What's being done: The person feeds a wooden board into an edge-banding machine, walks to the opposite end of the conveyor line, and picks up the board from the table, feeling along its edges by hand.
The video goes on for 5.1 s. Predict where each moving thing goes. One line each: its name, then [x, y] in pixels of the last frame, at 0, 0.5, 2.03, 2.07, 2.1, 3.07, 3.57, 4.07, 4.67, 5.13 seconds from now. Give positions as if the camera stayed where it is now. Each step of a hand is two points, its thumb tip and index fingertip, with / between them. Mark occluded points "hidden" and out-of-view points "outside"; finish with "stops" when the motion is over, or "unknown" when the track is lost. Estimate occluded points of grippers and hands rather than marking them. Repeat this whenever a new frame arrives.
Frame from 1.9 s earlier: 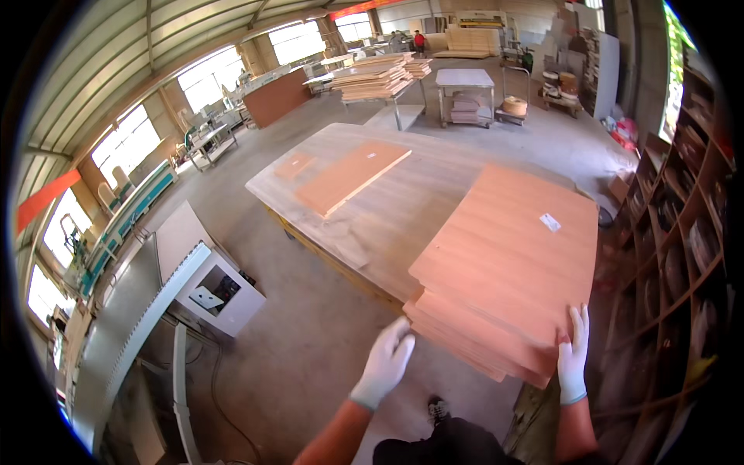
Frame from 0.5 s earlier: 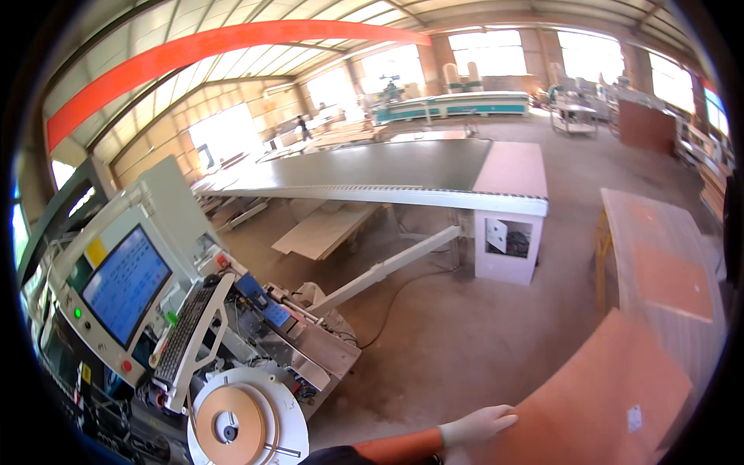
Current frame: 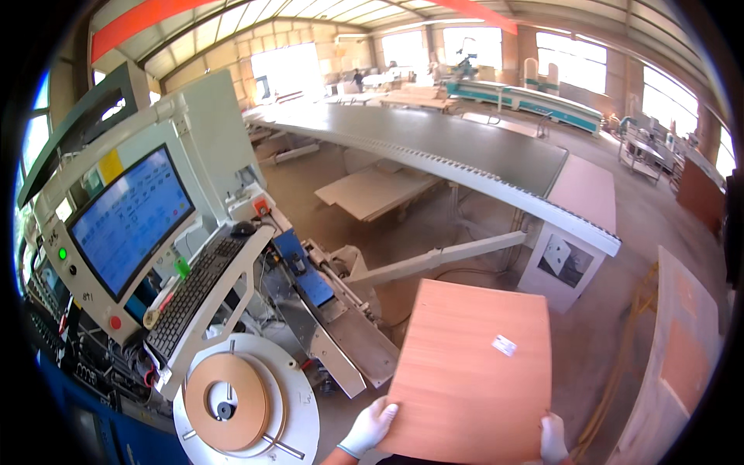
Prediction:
wooden board with a white label: [474, 367] [418, 345] [364, 297] [363, 296] [361, 295] [327, 240] [327, 240] hidden hidden hidden
left hand: [396, 404]/[391, 396] [374, 421]/[374, 418] [347, 373]/[323, 371] [347, 372]/[323, 371] [348, 370]/[324, 369] [355, 382]/[331, 380] outside outside [202, 449]/[208, 449] [194, 428]/[198, 430]
right hand: [544, 412]/[535, 415] [493, 359]/[499, 370] [438, 291]/[440, 291] [435, 288]/[437, 288] [435, 286]/[436, 286] [430, 348]/[422, 340] [336, 460]/[333, 460] [231, 450]/[223, 443] [261, 462]/[263, 463] [203, 445]/[203, 442]

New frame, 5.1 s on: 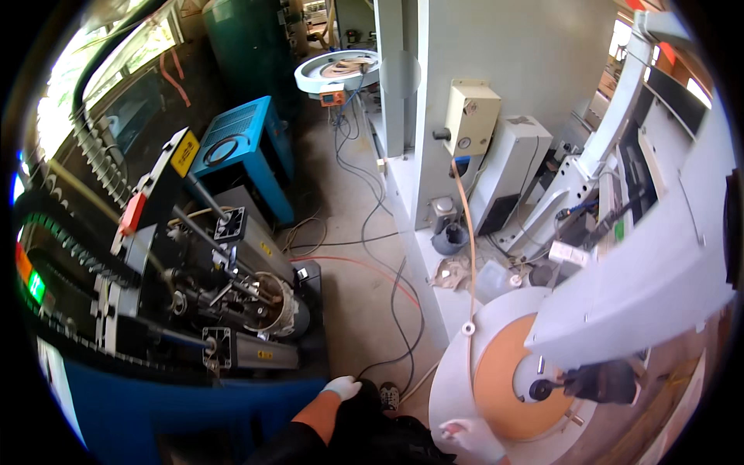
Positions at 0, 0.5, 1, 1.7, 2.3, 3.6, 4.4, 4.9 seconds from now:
left hand: [362, 376]/[356, 375] [356, 281]/[354, 280] [295, 234]/[296, 239] [283, 147]/[285, 155] [291, 105]/[292, 110] [318, 83]/[317, 87] [303, 79]/[301, 85] [304, 60]/[303, 64]
right hand: [454, 424]/[447, 419] [415, 291]/[407, 283] [363, 183]/[361, 185] [356, 91]/[365, 82] [356, 96]/[366, 86] [303, 16]/[304, 19] [322, 7]/[323, 10] [331, 52]/[334, 54]

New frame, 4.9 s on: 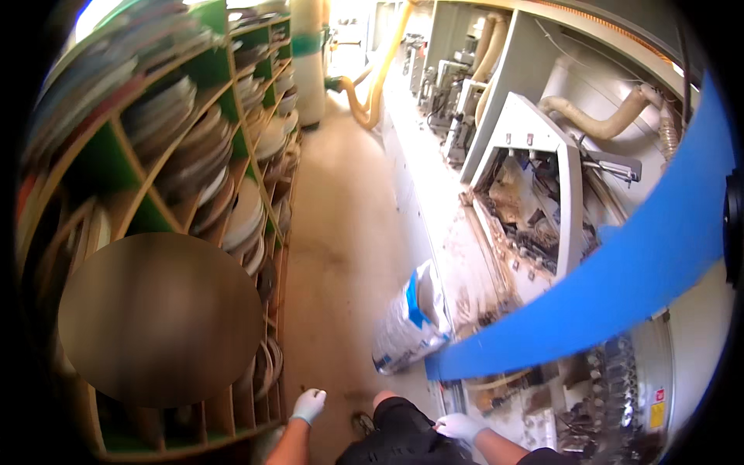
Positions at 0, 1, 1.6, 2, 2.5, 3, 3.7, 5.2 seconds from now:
left hand: [323, 390]/[320, 392] [306, 223]/[306, 232] [315, 157]/[314, 164] [311, 147]/[310, 152] [328, 95]/[326, 99] [326, 109]/[324, 114] [330, 93]/[330, 96] [327, 58]/[328, 59]
right hand: [433, 424]/[437, 425] [394, 229]/[395, 235] [376, 173]/[380, 177] [379, 114]/[378, 116] [376, 117]/[377, 122] [374, 78]/[374, 79] [373, 71]/[374, 73] [368, 68]/[368, 70]

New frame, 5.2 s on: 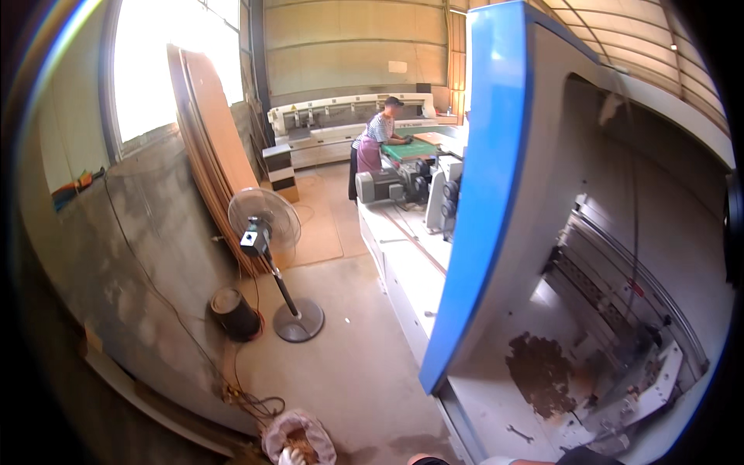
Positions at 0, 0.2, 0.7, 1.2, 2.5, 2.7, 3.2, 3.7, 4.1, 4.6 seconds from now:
left hand: [286, 449]/[292, 448] [302, 399]/[302, 397] [321, 370]/[319, 375] [363, 266]/[362, 271] [291, 215]/[288, 220] [307, 184]/[306, 189] [349, 170]/[349, 175] [380, 150]/[380, 146] [392, 146]/[391, 143] [392, 145]/[392, 143]
right hand: outside [450, 412]/[445, 414] [421, 347]/[416, 347] [418, 330]/[420, 337] [363, 183]/[365, 186] [365, 187]/[366, 189] [380, 165]/[384, 165] [412, 169]/[419, 166] stops

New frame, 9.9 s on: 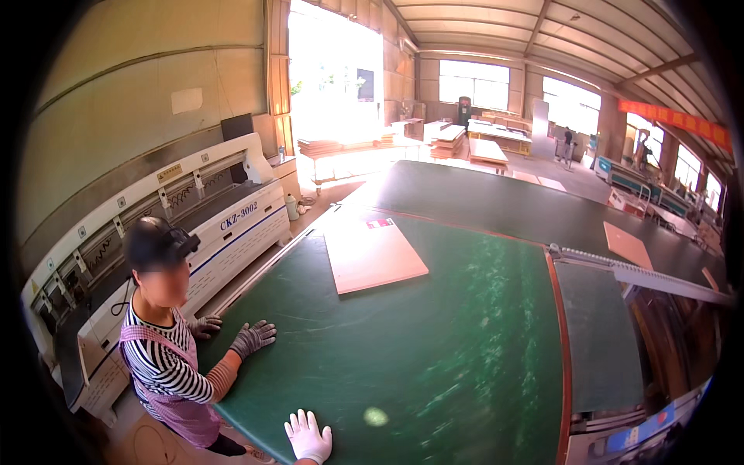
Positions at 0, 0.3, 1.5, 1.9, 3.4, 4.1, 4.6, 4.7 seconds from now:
left hand: [331, 429]/[312, 413] [331, 427]/[310, 412] [319, 415]/[296, 408] unknown

